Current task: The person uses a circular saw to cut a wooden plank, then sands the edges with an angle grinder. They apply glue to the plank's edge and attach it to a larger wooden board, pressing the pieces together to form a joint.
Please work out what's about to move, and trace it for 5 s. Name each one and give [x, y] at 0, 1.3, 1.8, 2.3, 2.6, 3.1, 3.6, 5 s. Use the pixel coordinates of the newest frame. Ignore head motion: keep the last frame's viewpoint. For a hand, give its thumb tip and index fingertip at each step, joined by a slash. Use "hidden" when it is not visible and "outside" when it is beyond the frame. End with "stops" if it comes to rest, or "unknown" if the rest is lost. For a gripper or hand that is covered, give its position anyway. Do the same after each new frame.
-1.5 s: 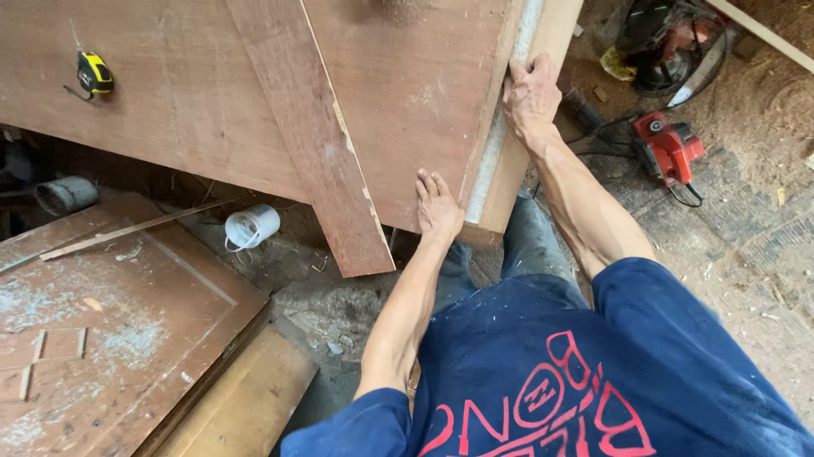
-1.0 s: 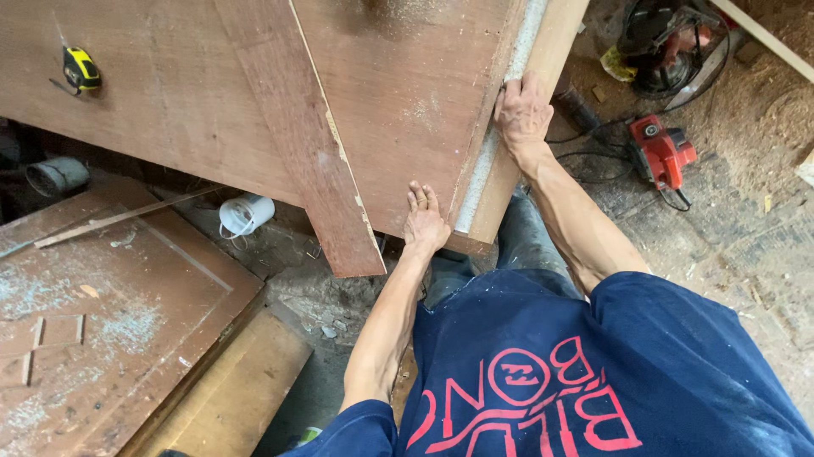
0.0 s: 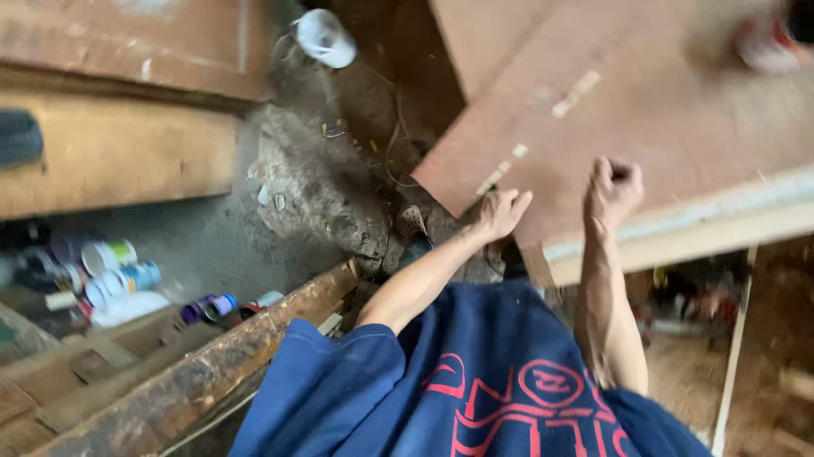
white plastic glue bucket: [326, 38] [326, 38] [326, 38] [326, 38] [391, 32] outside [331, 59] outside
left hand: [525, 194]/[513, 204] [369, 78]/[376, 97] [370, 6]/[376, 24] [346, 99]/[343, 104] [331, 127]/[331, 130] outside [402, 41]/[391, 43] outside
right hand: [603, 158]/[604, 164] [497, 41]/[546, 9] [437, 14]/[446, 9] [373, 59]/[383, 46] [377, 43]/[391, 37] outside [359, 73]/[372, 82] outside

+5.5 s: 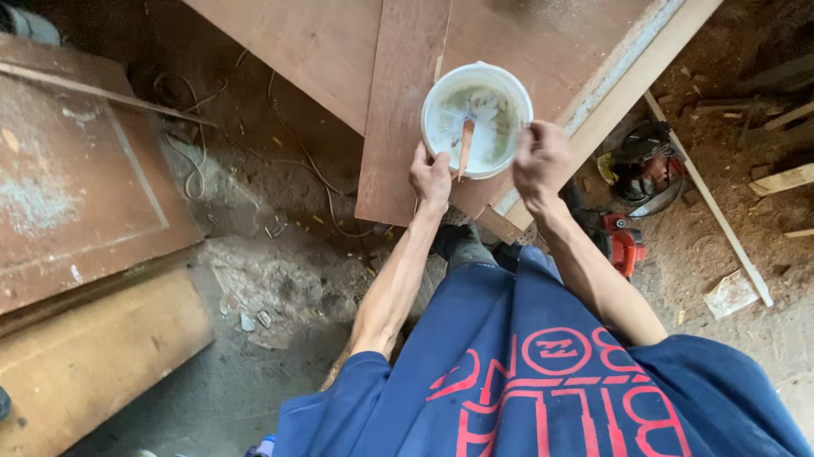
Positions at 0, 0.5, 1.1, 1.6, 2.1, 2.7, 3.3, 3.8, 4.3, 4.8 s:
white plastic glue bucket: [477, 121] [487, 116] [514, 94] stops
wooden glue spreader stick: [466, 147] [492, 113] [600, 120] [793, 70] [783, 2] outside outside outside outside [757, 22]
left hand: [444, 151]/[434, 130] [461, 154]/[457, 145] [532, 182]/[532, 191] [583, 115]/[581, 109] [592, 66]/[591, 56] stops
right hand: [521, 132]/[525, 131] [507, 128]/[508, 128] [596, 164]/[586, 160] [712, 146]/[707, 137] [714, 90]/[709, 86] [739, 40]/[743, 27] [773, 18]/outside [737, 84]/[722, 67] [774, 25]/[771, 7] [722, 109]/[706, 91]

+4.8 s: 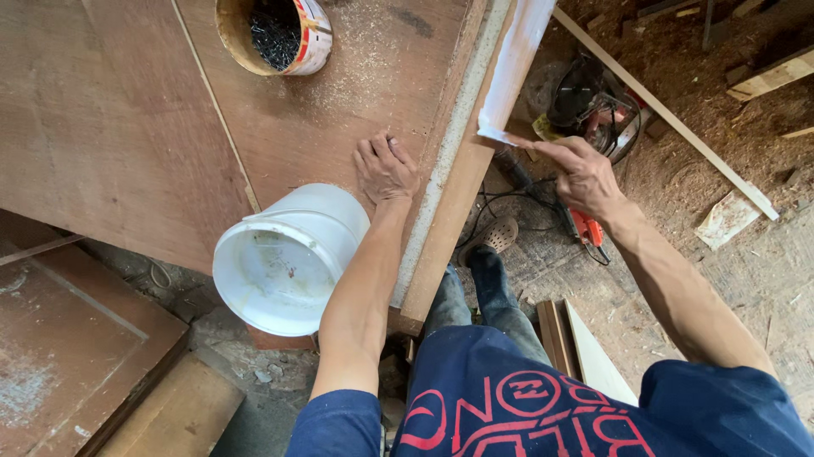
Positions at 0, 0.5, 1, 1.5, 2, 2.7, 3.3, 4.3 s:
wooden glue spreader stick: [509, 138] [575, 17] [508, 103] [529, 113] [472, 198] [504, 150] [291, 266] [435, 222]
left hand: [394, 140]/[385, 131] [397, 140]/[389, 131] [398, 135]/[390, 124] [397, 131]/[391, 125] [399, 127]/[392, 118] [352, 271]/[352, 262] [329, 237]/[294, 236] [325, 234]/[294, 234]
right hand: [561, 152]/[536, 137] [605, 40]/[592, 29] [567, 130]/[530, 117] [560, 138]/[543, 126] [522, 211]/[491, 201] [526, 170]/[506, 159] [346, 276]/[344, 265] [468, 240]/[463, 233]

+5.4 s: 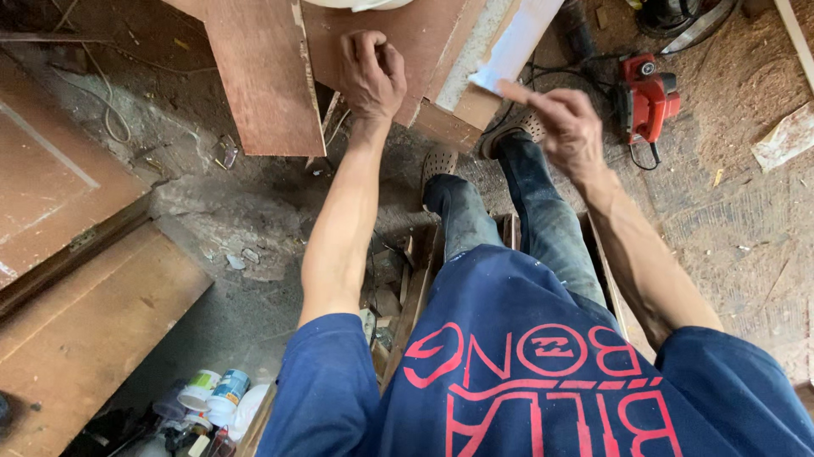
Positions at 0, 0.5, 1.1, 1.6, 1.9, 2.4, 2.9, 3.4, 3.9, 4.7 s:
wooden glue spreader stick: [502, 86] [500, 89] [460, 132] [426, 156] [446, 128] [428, 157] [510, 141] outside outside outside
left hand: [385, 47]/[378, 45] [385, 52]/[379, 47] [384, 38]/[375, 25] [383, 39]/[376, 32] [382, 42]/[377, 39] [391, 37]/[389, 36] [403, 37]/[398, 31] [416, 35]/[399, 20] [422, 39]/[412, 39] [442, 38]/[395, 10]
right hand: [551, 106]/[537, 94] [541, 125]/[520, 107] [476, 180]/[470, 162] [434, 197]/[432, 176] [443, 181]/[446, 158] [453, 199]/[448, 173] [512, 208]/[509, 177] outside [488, 69]/[514, 15] outside

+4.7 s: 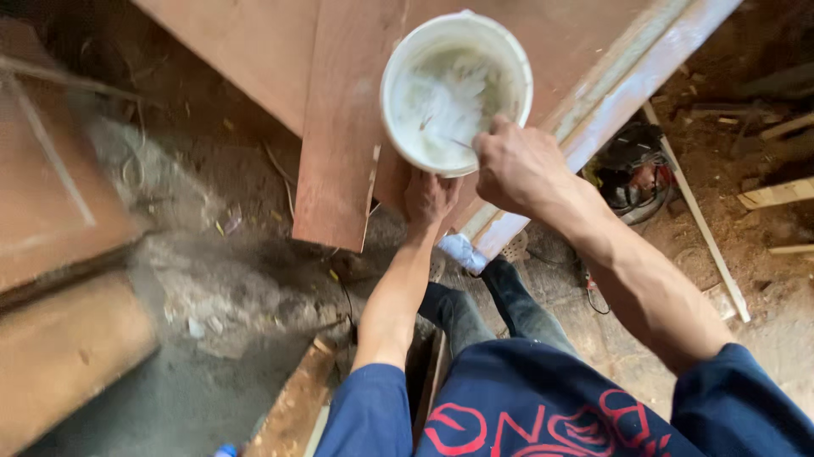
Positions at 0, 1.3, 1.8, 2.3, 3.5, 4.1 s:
wooden glue spreader stick: [460, 143] [643, 31] [654, 13] outside outside [618, 68]
left hand: [462, 170]/[429, 145] [447, 182]/[429, 160] [507, 172]/[494, 172] [558, 58]/[546, 64] [561, 58]/[549, 63] [544, 98]/[540, 104]
right hand: [500, 147]/[488, 140] [629, 83]/[627, 73] [640, 68]/[634, 57] [653, 40]/[665, 15] [641, 31]/outside [629, 142]/[635, 112]

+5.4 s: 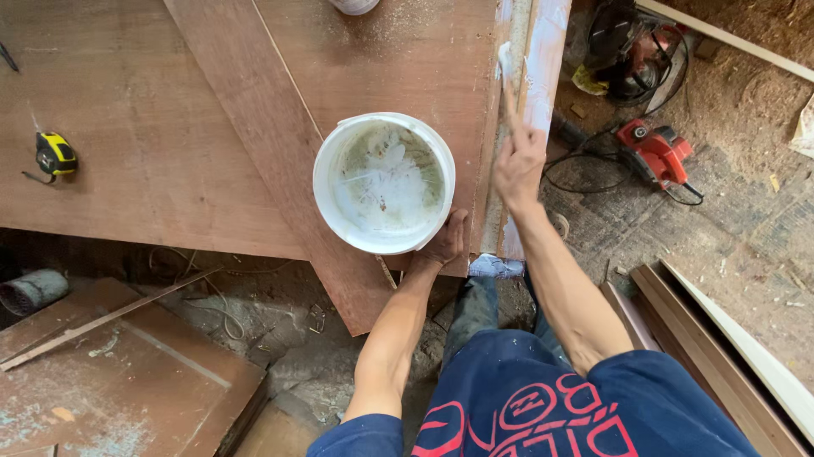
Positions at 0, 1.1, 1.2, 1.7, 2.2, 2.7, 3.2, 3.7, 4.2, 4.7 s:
wooden glue spreader stick: [507, 81] [510, 66] [502, 95] [484, 186] [422, 193] [498, 180] [498, 196] [478, 279] [393, 219] [508, 255]
right hand: [512, 135]/[511, 115] [516, 112]/[511, 62] [508, 140]/[505, 94] [509, 243]/[499, 222] [486, 221]/[471, 209] [505, 223]/[507, 206] [490, 233]/[492, 207] [481, 316]/[477, 279] [414, 262]/[401, 222] [532, 300]/[527, 286]

